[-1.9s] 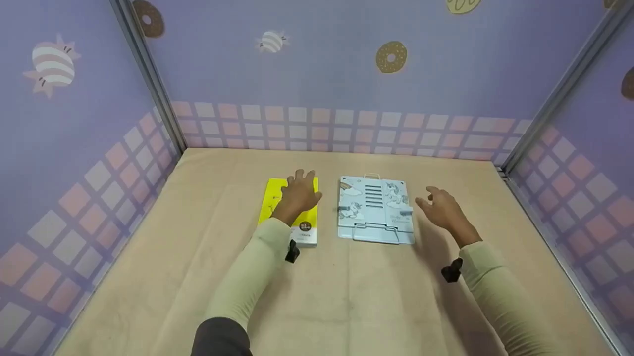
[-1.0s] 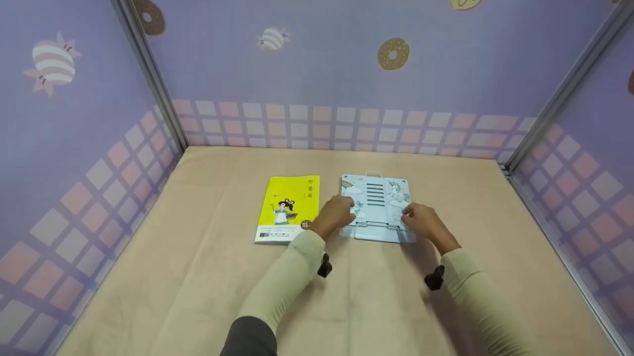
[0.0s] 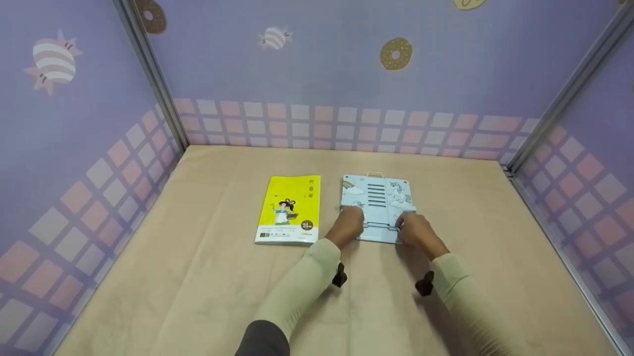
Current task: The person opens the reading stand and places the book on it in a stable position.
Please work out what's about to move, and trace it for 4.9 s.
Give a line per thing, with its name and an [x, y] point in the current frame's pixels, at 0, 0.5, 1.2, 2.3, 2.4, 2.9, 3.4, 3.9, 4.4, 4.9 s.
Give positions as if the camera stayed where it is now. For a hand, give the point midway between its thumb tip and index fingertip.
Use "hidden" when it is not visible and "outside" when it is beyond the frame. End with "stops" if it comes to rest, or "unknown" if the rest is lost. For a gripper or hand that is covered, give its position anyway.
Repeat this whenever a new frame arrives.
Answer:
left hand: [355, 222] [354, 224] [359, 223] [343, 194] [343, 194] [346, 195] [345, 192] [343, 186] stops
right hand: [395, 228] [394, 227] [397, 227] [412, 200] [411, 201] [406, 205] [406, 206] [411, 200] [417, 198] [420, 200]

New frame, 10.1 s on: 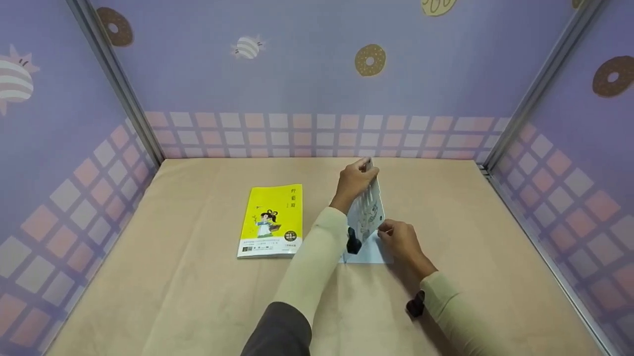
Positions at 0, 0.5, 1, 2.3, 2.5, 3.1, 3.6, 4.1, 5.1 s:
left hand: [369, 158] [376, 162] [386, 168] [374, 170] [366, 169] [342, 167] [329, 183] [330, 190] [252, 198]
right hand: [374, 227] [374, 226] [378, 224] [374, 222] [381, 222] [399, 219] [401, 206] [403, 196] [331, 195]

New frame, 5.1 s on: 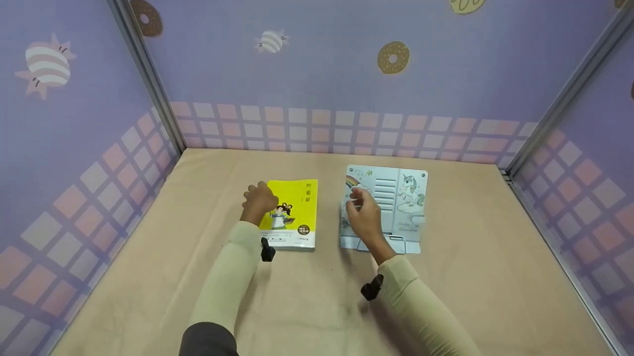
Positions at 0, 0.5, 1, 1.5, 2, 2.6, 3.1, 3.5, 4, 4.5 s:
yellow book: [287, 213] [287, 213] [288, 213] [289, 217] [291, 207] [307, 187] [338, 168] [362, 161] [386, 162] [393, 168]
left hand: [268, 190] [264, 206] [263, 206] [256, 215] [261, 207] [276, 186] [304, 169] [326, 161] [348, 163] [355, 168]
right hand: [346, 192] [311, 217] [316, 216] [311, 217] [316, 208] [336, 188] [369, 173] [392, 166] [413, 168] [420, 171]

